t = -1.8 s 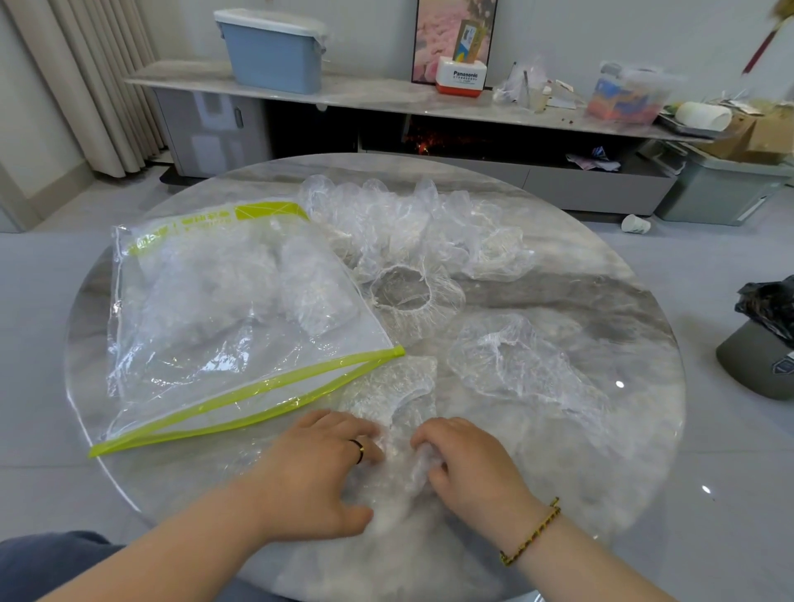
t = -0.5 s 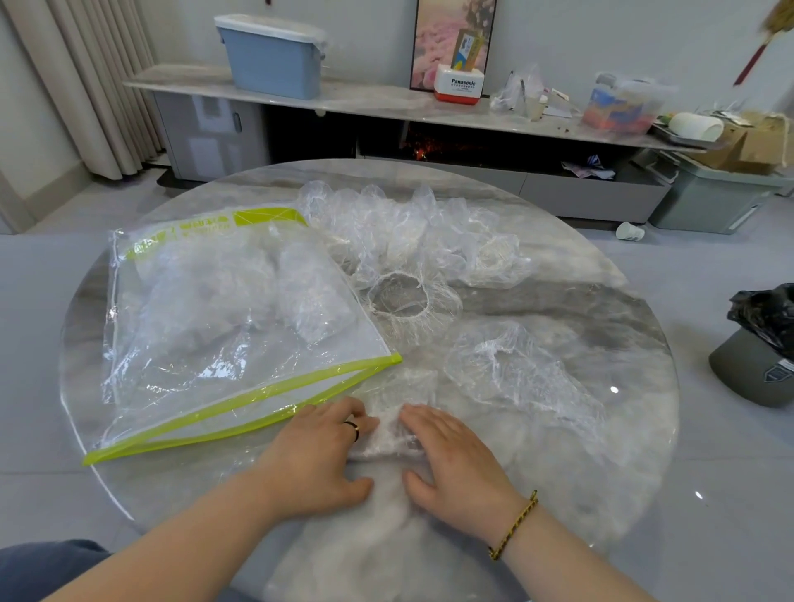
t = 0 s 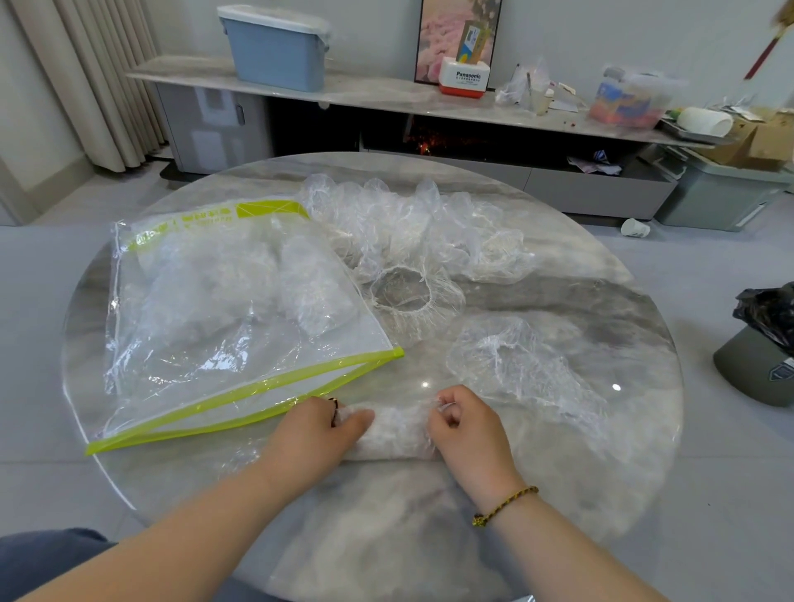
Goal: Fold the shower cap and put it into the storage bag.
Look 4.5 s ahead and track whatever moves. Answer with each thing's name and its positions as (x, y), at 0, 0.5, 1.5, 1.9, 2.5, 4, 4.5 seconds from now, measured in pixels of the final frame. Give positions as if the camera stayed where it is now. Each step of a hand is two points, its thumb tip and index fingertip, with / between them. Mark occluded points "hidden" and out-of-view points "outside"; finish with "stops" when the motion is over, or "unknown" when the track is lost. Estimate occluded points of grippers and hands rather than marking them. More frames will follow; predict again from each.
clear plastic shower cap: (392, 431) (413, 430) (405, 413) (340, 419) (267, 281) hidden hidden
clear plastic shower cap: (524, 370) (524, 370) (524, 370) (524, 370) (524, 370) (517, 359) (444, 409)
clear storage bag with green zipper: (236, 320) (236, 320) (236, 320) (235, 311) (205, 300) (222, 301) (222, 301)
left hand: (369, 400)/(328, 430) (410, 429)/(407, 437) (359, 374)/(362, 375) (220, 402)/(223, 365) (157, 346)/(188, 354) (348, 425)/(363, 423) (365, 426)/(402, 416)
right hand: (431, 408)/(426, 404) (431, 406)/(435, 366) (400, 396)/(401, 404) (338, 396)/(336, 402) (274, 265)/(275, 258) (469, 370)/(471, 350) (436, 449)/(408, 442)

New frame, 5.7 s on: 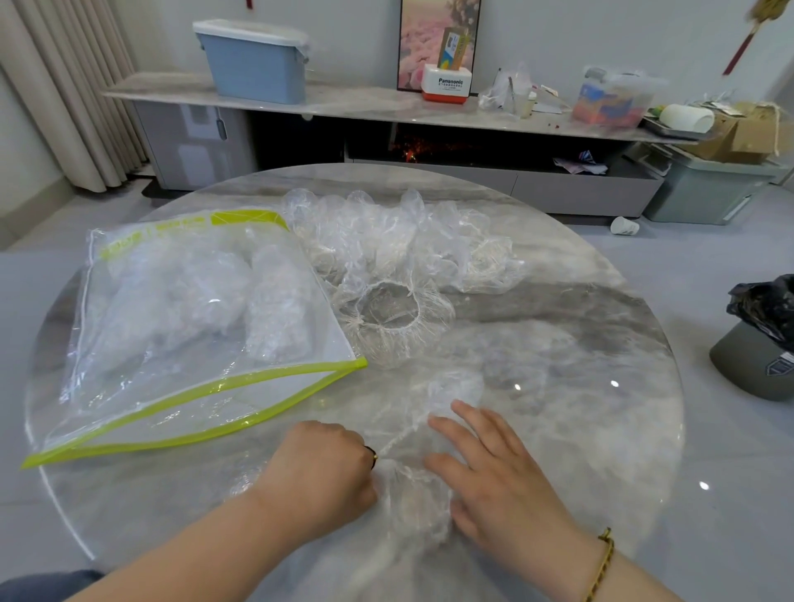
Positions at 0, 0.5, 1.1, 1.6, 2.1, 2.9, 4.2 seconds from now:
clear plastic shower cap: (422, 453) (418, 449) (434, 405) (428, 424) (414, 433) (402, 439) (401, 402)
left hand: (354, 478)/(328, 494) (366, 491)/(353, 491) (367, 423)/(369, 434) (364, 385)/(366, 343) (402, 429)/(375, 444) (368, 408)/(376, 398) (382, 411)/(373, 431)
right hand: (460, 515)/(429, 469) (463, 509)/(449, 504) (484, 425)/(502, 454) (493, 419)/(489, 391) (416, 435)/(422, 394) (442, 432)/(437, 417) (406, 481)/(401, 438)

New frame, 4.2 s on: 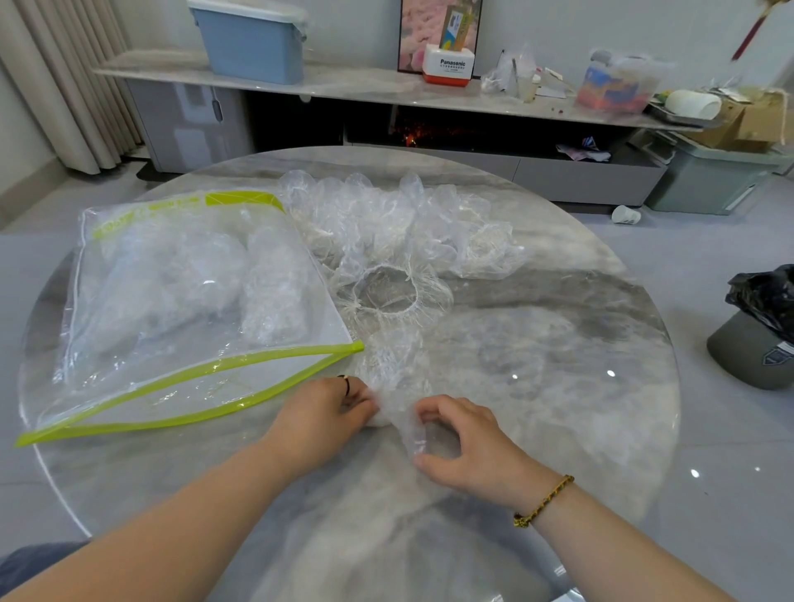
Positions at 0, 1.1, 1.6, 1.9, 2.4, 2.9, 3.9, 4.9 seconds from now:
clear plastic shower cap: (397, 385) (391, 399) (390, 392) (386, 419) (387, 438) (371, 385) (210, 421) (178, 267)
clear storage bag with green zipper: (193, 310) (193, 310) (193, 310) (193, 310) (193, 310) (193, 310) (164, 296) (185, 297)
left hand: (378, 394)/(369, 413) (394, 431)/(387, 417) (376, 389)/(347, 421) (359, 374)/(339, 401) (375, 420)/(363, 403) (351, 373)/(339, 389) (140, 353)/(161, 354) (99, 339)/(82, 370)
right hand: (402, 462)/(396, 420) (399, 453)/(394, 427) (418, 391)/(406, 378) (417, 389)/(421, 405) (411, 376)/(425, 362) (382, 365)/(377, 385) (217, 405)/(194, 398) (162, 249)/(204, 250)

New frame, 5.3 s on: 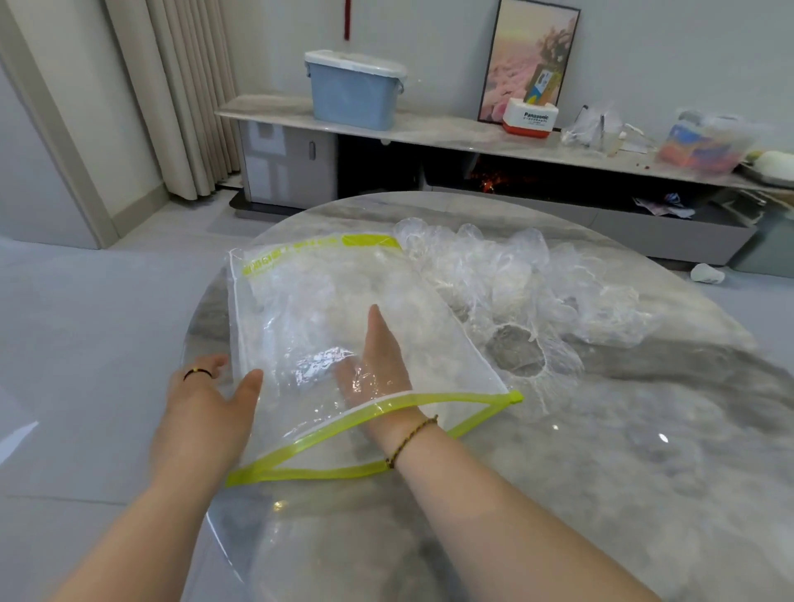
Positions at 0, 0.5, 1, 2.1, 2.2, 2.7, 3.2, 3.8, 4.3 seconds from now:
clear plastic shower cap: (527, 361) (527, 361) (529, 371) (557, 496) (552, 496) (563, 502) (565, 516) (585, 493) (573, 491)
clear storage bag with green zipper: (347, 350) (367, 359) (358, 358) stops
left hand: (254, 363)/(228, 352) (408, 428)/(424, 382) (425, 478)/(445, 422) (508, 461)/(520, 477) (513, 460)/(510, 444) (575, 502)/(534, 507) (537, 517)/(510, 541) (567, 568)/(536, 541) (585, 531)/(533, 503)
right hand: (336, 344)/(373, 297) (553, 448)/(543, 434) (549, 405)/(543, 400) (625, 491)/(625, 507) (614, 494)/(616, 503) (608, 500)/(577, 483) (644, 527)/(597, 494) (600, 504)/(642, 554) (629, 469)/(634, 440)

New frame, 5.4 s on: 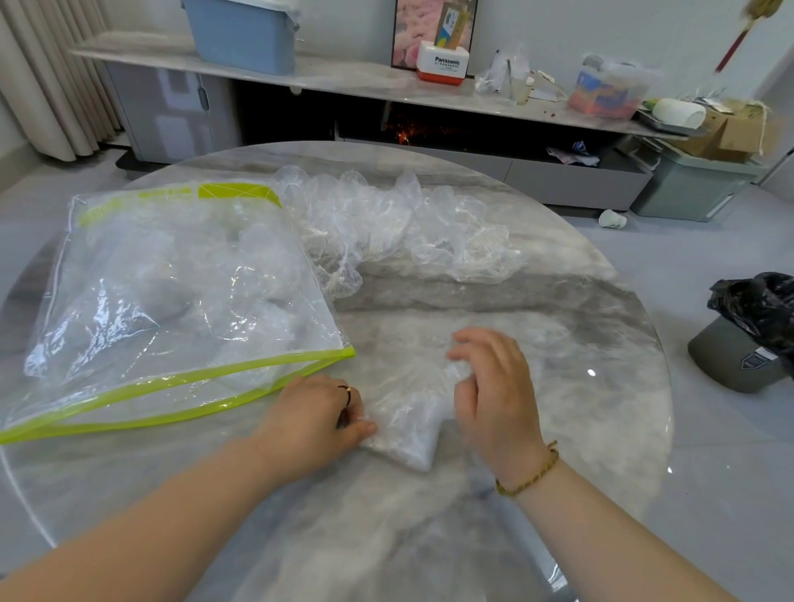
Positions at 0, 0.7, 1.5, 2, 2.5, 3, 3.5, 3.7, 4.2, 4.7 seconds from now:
clear plastic shower cap: (409, 412) (423, 408) (421, 410) (408, 457) (359, 420) (305, 451) (237, 274) hidden hidden hidden
clear storage bag with green zipper: (176, 304) (176, 304) (176, 304) (176, 304) (176, 304) (174, 300) (143, 291) (126, 283) (154, 282) (157, 281)
left hand: (394, 416)/(358, 422) (373, 452)/(410, 412) (397, 387)/(384, 349) (434, 427)/(400, 355) (343, 373)/(340, 372) (119, 365)/(136, 335) (81, 329)/(131, 317) (49, 319)/(107, 311) (105, 337)/(138, 317) (114, 337)/(143, 323)
right hand: (475, 370)/(448, 348) (422, 447)/(405, 428) (455, 397)/(450, 373) (421, 404)/(418, 365) (365, 384)/(358, 387) (290, 412)/(304, 421) (230, 255)/(237, 248) (228, 228)/(251, 217) (228, 246)/(231, 222) (260, 328)/(275, 295)

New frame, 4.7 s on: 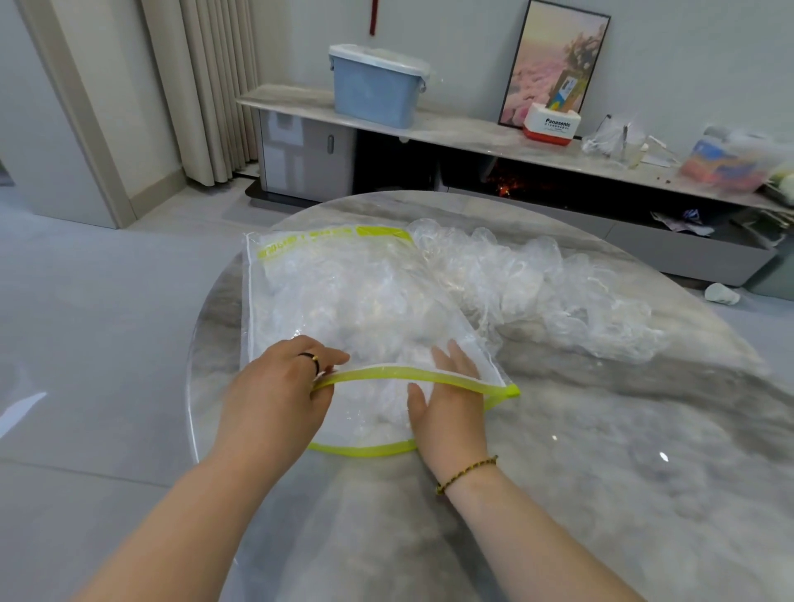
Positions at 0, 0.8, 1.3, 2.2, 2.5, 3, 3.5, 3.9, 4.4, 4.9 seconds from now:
clear plastic shower cap: (484, 330) (484, 330) (484, 330) (484, 330) (483, 319) (536, 357) (566, 487) (552, 470) (545, 463) (553, 468)
clear storage bag with green zipper: (357, 333) (366, 335) (357, 320) (368, 322) (358, 318) (329, 310) (339, 320) stops
left hand: (318, 381)/(340, 370) (334, 401)/(364, 395) (334, 378)/(351, 373) (372, 425)/(398, 407) (312, 418)/(336, 401) (327, 363)/(331, 328) (493, 527)/(495, 523) (519, 546)/(520, 521) (479, 463)/(450, 477) (541, 452)/(524, 434)
right hand: (416, 383)/(429, 350) (419, 328)/(424, 328) (406, 277)/(400, 283) (521, 372)/(510, 366) (511, 347)/(484, 326) (574, 360)/(583, 362) (595, 547)/(599, 483) (565, 519)/(581, 452) (592, 476)/(598, 480) (570, 469)/(548, 433)

